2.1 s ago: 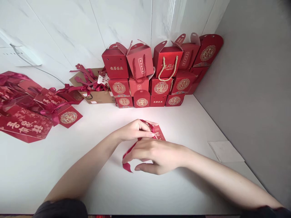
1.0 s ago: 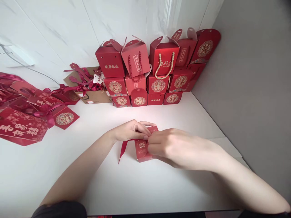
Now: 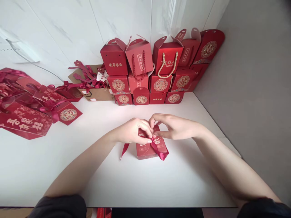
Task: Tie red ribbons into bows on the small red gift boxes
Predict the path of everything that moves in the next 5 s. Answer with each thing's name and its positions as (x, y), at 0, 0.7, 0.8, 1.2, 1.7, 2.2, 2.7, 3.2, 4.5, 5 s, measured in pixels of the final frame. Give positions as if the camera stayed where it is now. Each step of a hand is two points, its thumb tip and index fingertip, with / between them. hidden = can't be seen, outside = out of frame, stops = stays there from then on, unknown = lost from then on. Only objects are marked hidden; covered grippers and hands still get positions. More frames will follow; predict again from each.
small red gift box: (151, 146) (151, 142) (151, 142) (150, 142) (150, 142) (151, 141) (151, 141) (152, 142) (151, 144) (142, 143)
red satin ribbon: (154, 144) (149, 139) (149, 139) (148, 139) (148, 138) (149, 135) (150, 134) (155, 131) (157, 134) (146, 130)
left hand: (151, 142)/(154, 141) (145, 130)/(148, 132) (145, 130)/(148, 132) (143, 129)/(146, 133) (144, 130)/(147, 133) (145, 130)/(147, 134) (145, 131)/(147, 135) (147, 132)/(150, 134) (146, 133)/(151, 133) (141, 128)/(143, 129)
right hand: (159, 134)/(155, 131) (155, 130)/(152, 132) (155, 130)/(152, 132) (154, 131)/(151, 131) (157, 132)/(155, 130) (159, 128)/(155, 127) (160, 132)/(158, 126) (176, 128)/(165, 119) (154, 127)/(155, 140) (149, 130)/(150, 135)

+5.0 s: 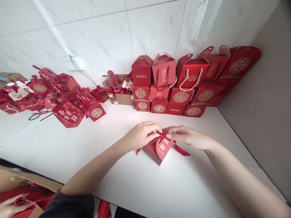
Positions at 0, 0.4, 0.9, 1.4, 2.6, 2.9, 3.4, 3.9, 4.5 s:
small red gift box: (159, 148) (158, 149) (158, 148) (159, 153) (160, 141) (160, 141) (160, 144) (160, 145) (166, 142)
red satin ribbon: (164, 137) (162, 141) (159, 142) (158, 146) (158, 135) (160, 135) (159, 138) (160, 141) (162, 135)
left hand: (159, 134)/(161, 135) (157, 142)/(147, 145) (152, 144)/(144, 147) (148, 156)/(135, 149) (159, 139)/(156, 132) (157, 135)/(153, 128) (150, 143)/(136, 151) (152, 147)/(146, 151) (151, 129)/(151, 139)
right hand: (167, 137)/(167, 142) (166, 138)/(167, 144) (170, 138)/(178, 145) (173, 147)/(172, 148) (164, 135)/(161, 135) (166, 130)/(165, 134) (173, 141)/(173, 137) (170, 152)/(180, 152) (170, 135)/(170, 132)

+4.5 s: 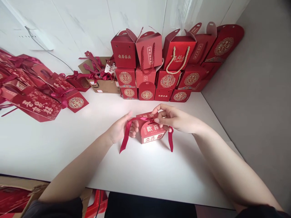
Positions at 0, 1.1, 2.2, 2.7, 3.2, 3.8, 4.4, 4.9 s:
small red gift box: (151, 128) (147, 129) (147, 129) (147, 129) (147, 129) (147, 129) (145, 135) (143, 135)
red satin ribbon: (146, 121) (144, 123) (146, 123) (146, 123) (144, 125) (144, 125) stops
left hand: (136, 116)/(136, 127) (138, 122)/(134, 129) (138, 124)/(133, 129) (140, 124)/(134, 131) (138, 128)/(131, 134) (133, 130)/(133, 133) (142, 129)/(141, 132) (141, 125)/(142, 128)
right hand: (154, 120)/(154, 117) (155, 124)/(160, 125) (156, 119)/(159, 121) (153, 120)/(158, 123) (153, 119)/(161, 120) (154, 120)/(163, 121) (149, 124)/(159, 124) (148, 127)/(159, 128)

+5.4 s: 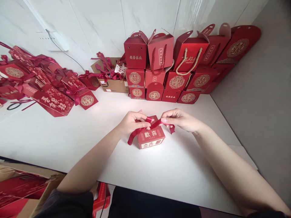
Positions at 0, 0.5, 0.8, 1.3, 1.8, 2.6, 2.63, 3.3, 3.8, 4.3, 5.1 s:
red satin ribbon: (153, 124) (149, 124) (147, 127) (149, 125) (147, 126) (145, 128) (145, 128) (147, 127) (150, 129) (150, 130) (152, 122)
left hand: (150, 125)/(152, 123) (152, 130)/(153, 126) (151, 131)/(152, 129) (151, 128)/(146, 125) (149, 126)/(142, 125) (149, 122)/(142, 123) (149, 122)/(142, 123) (137, 122)/(128, 129) (143, 128)/(137, 132) (143, 130)/(140, 131) (142, 122)/(140, 126)
right hand: (161, 121)/(164, 127) (153, 124)/(148, 125) (152, 126)/(145, 126) (152, 121)/(152, 124) (151, 125)/(150, 125) (154, 128)/(150, 128) (154, 128)/(149, 128) (158, 124)/(162, 126) (160, 131)/(168, 129) (162, 136)/(167, 132) (167, 119)/(168, 126)

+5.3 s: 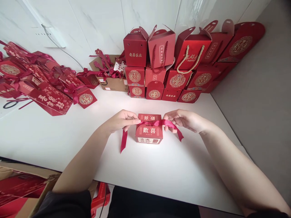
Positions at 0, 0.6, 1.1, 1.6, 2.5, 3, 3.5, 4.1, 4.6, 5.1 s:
red satin ribbon: (155, 123) (148, 123) (151, 124) (149, 122) (145, 124) (147, 123) (147, 125) (143, 127) (148, 125) (149, 124)
left hand: (141, 122)/(140, 126) (135, 124)/(133, 129) (148, 127)/(148, 129) (150, 126)/(151, 121) (150, 128)/(152, 123) (150, 127)/(142, 123) (148, 124)/(142, 123) (148, 123)/(142, 122) (150, 129)/(143, 124) (147, 126)/(147, 124)
right hand: (168, 115)/(168, 126) (159, 123)/(169, 127) (157, 125)/(168, 128) (159, 125)/(169, 127) (152, 126)/(144, 124) (150, 120)/(150, 121) (151, 123)/(150, 123) (153, 128)/(150, 129) (154, 127)/(150, 127) (153, 126)/(152, 124)

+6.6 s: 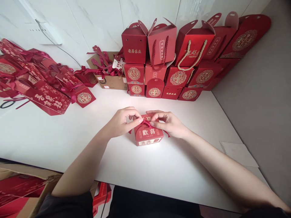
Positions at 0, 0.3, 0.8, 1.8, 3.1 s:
left hand: (142, 120)/(141, 123) (142, 121)/(139, 124) (137, 123)/(135, 125) (144, 128)/(141, 124) (146, 130)/(141, 124)
right hand: (150, 123)/(152, 125) (152, 123)/(154, 126) (160, 120)/(163, 122) (155, 121)/(156, 123) (154, 122)/(154, 127)

